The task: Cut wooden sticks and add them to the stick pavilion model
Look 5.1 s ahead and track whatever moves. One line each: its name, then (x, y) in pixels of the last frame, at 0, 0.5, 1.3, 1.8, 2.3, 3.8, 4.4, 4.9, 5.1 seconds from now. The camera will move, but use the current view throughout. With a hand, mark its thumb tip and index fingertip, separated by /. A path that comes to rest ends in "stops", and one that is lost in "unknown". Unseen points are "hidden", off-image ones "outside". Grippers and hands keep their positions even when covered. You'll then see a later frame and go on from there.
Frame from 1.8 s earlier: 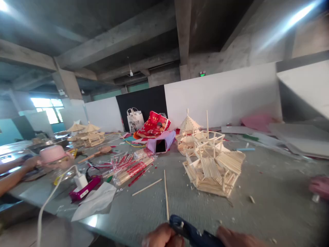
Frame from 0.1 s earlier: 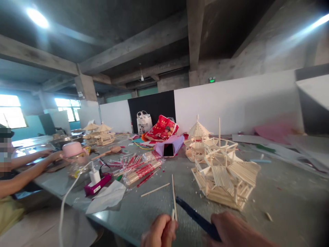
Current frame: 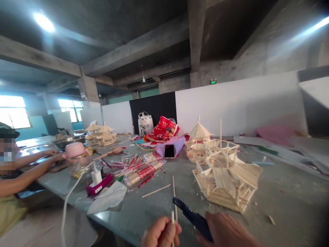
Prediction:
dark blue cutting pliers: (192, 217) (177, 179) (172, 183) stops
short wooden stick: hidden hidden (216, 212) (239, 209) (236, 206) (238, 197) (237, 193) stops
right hand: (196, 227)/(201, 224) (174, 185)/(181, 182) (220, 229)/(223, 244) (244, 209)/(248, 223) (247, 203)/(249, 216) (242, 189)/(247, 200) (240, 186)/(244, 195) stops

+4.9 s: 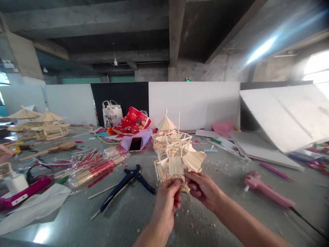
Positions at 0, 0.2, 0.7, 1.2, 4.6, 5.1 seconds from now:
short wooden stick: (184, 178) (184, 177) (183, 176) (183, 176) hidden (196, 201)

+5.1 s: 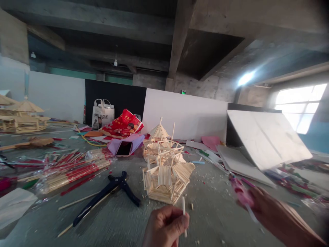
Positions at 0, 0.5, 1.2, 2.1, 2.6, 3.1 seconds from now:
short wooden stick: (184, 216) (179, 209) (174, 186) (173, 179) stops
left hand: (190, 215)/(189, 225) (185, 208)/(180, 215) (169, 190)/(169, 199) (159, 197)/(159, 207) (164, 189)/(162, 188) (161, 190)/(159, 190)

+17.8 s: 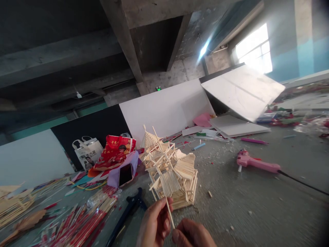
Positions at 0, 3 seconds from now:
long wooden stick: (169, 209) (151, 225)
left hand: (166, 198)/(171, 201) (152, 216)/(154, 219)

